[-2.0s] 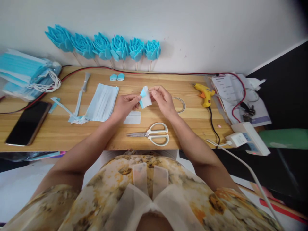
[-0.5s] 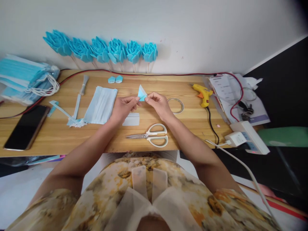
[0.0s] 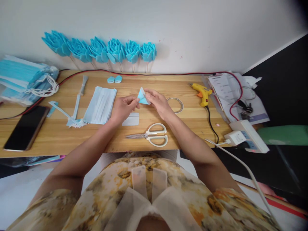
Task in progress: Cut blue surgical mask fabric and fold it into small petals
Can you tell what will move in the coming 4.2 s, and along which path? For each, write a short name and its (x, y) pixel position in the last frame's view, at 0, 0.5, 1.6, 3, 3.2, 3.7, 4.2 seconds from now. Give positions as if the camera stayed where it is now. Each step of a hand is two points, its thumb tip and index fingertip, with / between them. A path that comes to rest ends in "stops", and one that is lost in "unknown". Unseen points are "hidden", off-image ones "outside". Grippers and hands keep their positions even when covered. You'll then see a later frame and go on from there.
folded blue mask fabric piece: (142, 97) (142, 100) (141, 102) (135, 95) (137, 96) (148, 111) (127, 99)
thin white tape roll: (175, 105) (175, 105) (175, 105) (175, 105) (174, 107) (151, 110) (145, 101)
left hand: (140, 99)/(138, 107) (137, 94)/(135, 101) (141, 99)/(136, 105) (136, 93)/(132, 100) (138, 95)/(134, 101) (148, 111)/(143, 112) (128, 97)/(130, 102)
right hand: (144, 95)/(142, 93) (141, 100)/(141, 100) (146, 93)/(148, 99) (167, 86)/(161, 82) (173, 105)/(170, 103) (155, 111)/(154, 110) (157, 102)/(148, 97)

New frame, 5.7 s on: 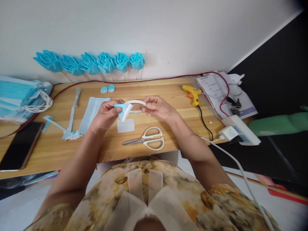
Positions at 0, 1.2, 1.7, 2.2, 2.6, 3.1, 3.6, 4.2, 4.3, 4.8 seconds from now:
folded blue mask fabric piece: (125, 110) (123, 113) (122, 107) (129, 110) (120, 103) (122, 104) (119, 103) (139, 112) stops
thin white tape roll: (136, 107) (131, 108) (132, 102) (131, 108) (130, 104) (131, 105) (131, 103) (138, 99) (138, 99) (133, 98)
left hand: (124, 109)/(120, 113) (122, 113)/(118, 115) (121, 104)/(122, 107) (131, 112)/(126, 114) (119, 102)/(116, 107) (121, 102)/(117, 108) (118, 100)/(116, 107) (139, 114)/(137, 116) stops
right hand: (145, 105)/(143, 107) (144, 105)/(142, 108) (145, 102)/(143, 105) (139, 105)/(138, 108) (142, 104)/(137, 101) (141, 106)/(138, 105) (141, 106)/(136, 102) (145, 93)/(142, 90) (149, 89)/(146, 91) (136, 103)/(132, 97)

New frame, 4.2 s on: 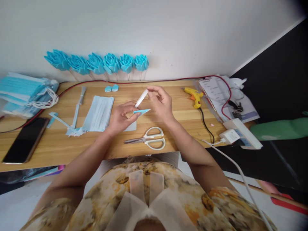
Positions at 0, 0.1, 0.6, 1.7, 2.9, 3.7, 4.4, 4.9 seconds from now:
folded blue mask fabric piece: (142, 112) (143, 110) (142, 112) (145, 114) (125, 98) (117, 93) (123, 97) (135, 105)
thin white tape roll: (141, 98) (142, 98) (137, 97) (138, 99) (128, 94) (120, 88) (121, 87) (132, 94)
white-handled scissors: (147, 139) (147, 139) (147, 139) (147, 139) (147, 139) (143, 141) (162, 84) (150, 97)
left hand: (142, 114)/(140, 115) (142, 112)/(141, 114) (141, 113)/(142, 114) (142, 115)/(142, 117) (124, 95)/(118, 102) (117, 92)/(112, 99) (122, 98)/(120, 103) (131, 106)/(132, 109)
right hand: (148, 93)/(146, 90) (152, 89)/(149, 91) (140, 102)/(135, 97) (144, 96)/(141, 103) (158, 81)/(151, 83) (155, 143)/(146, 140) (156, 89)/(152, 78) (144, 102)/(143, 93)

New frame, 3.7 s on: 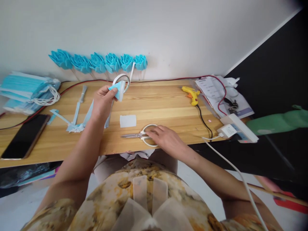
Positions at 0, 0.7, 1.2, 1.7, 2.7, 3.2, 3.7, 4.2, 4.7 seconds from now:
folded blue mask fabric piece: (119, 89) (124, 92) (136, 99) (138, 102) (136, 99) (138, 102) (138, 102) (138, 102) (136, 100)
thin white tape roll: (121, 84) (122, 82) (132, 89) (134, 91) (131, 89) (134, 91) (135, 90) (135, 90) (132, 89)
white-handled scissors: (143, 135) (161, 79) (150, 93) (150, 92) (154, 89) (150, 94) (151, 92) (152, 91) (154, 91)
left hand: (118, 87)/(114, 95) (124, 92)/(121, 98) (132, 101)/(133, 104) (134, 102)/(134, 105) (132, 100)/(132, 103) (135, 103)/(136, 106) (135, 103)/(136, 106) (134, 102)/(134, 106) (134, 101)/(134, 104)
right hand: (155, 139)/(147, 135) (155, 84)/(152, 75) (144, 98)/(143, 91) (145, 97)/(143, 92) (147, 93)/(146, 87) (144, 98)/(143, 90) (146, 96)/(144, 91) (146, 94)/(147, 88) (147, 95)/(146, 88)

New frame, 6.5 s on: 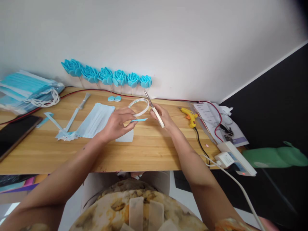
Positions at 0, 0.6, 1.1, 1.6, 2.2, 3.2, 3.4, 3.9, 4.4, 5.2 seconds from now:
folded blue mask fabric piece: (140, 120) (141, 126) (120, 109) (129, 115) (130, 116) (119, 106) (126, 112) (130, 118) (126, 113) (123, 108)
thin white tape roll: (139, 107) (143, 111) (130, 99) (138, 108) (139, 109) (126, 96) (132, 101) (136, 105) (133, 103) (134, 103)
white-handled scissors: (154, 109) (154, 111) (153, 110) (161, 107) (160, 108) (151, 114) (151, 114) (152, 115) (151, 115) (150, 128)
left hand: (137, 121)/(137, 123) (139, 126)/(139, 128) (120, 108)/(118, 114) (128, 114)/(124, 117) (129, 114)/(125, 119) (118, 105)/(114, 110) (125, 112)/(120, 116) (130, 119)/(126, 121) (127, 114)/(122, 117) (122, 101)/(119, 109)
right hand: (148, 113)/(146, 105) (148, 113)/(144, 109) (151, 110)/(146, 108) (152, 108)/(152, 102) (150, 110)/(152, 104) (142, 115)/(142, 115) (142, 115)/(141, 114) (142, 116)/(141, 114) (142, 117)/(141, 114) (151, 119)/(150, 120)

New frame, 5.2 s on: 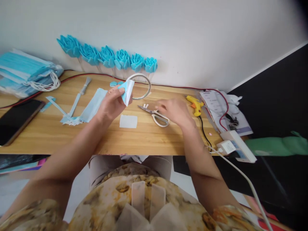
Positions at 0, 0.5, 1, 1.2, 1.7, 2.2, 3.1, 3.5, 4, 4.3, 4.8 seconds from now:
folded blue mask fabric piece: (127, 91) (132, 94) (131, 92) (135, 89) (133, 95) (130, 96) (128, 94) (129, 94) (131, 96) (130, 95) (132, 100)
thin white tape roll: (139, 87) (157, 88) (168, 100) (171, 103) stops
small white tape piece: (147, 106) (147, 106) (147, 106) (147, 106) (147, 106) (150, 99) (138, 109) (132, 114) (133, 112) (133, 113) (137, 109)
left hand: (127, 84)/(124, 93) (131, 91)/(133, 91) (132, 89)/(128, 93) (136, 86)/(130, 93) (132, 92)/(129, 97) (131, 95)/(126, 100) (130, 94)/(127, 97) (131, 94)/(128, 99) (133, 96)/(128, 101) (133, 97)/(129, 100) (134, 101)/(131, 103)
right hand: (155, 106)/(154, 107) (165, 89)/(159, 92) (164, 102)/(161, 105) (152, 104)/(152, 109) (148, 105)/(147, 107) (153, 97)/(152, 101) (133, 112)/(125, 107) (135, 112)/(126, 102) (136, 110)/(128, 100) (136, 110)/(129, 101) (139, 108)/(132, 98)

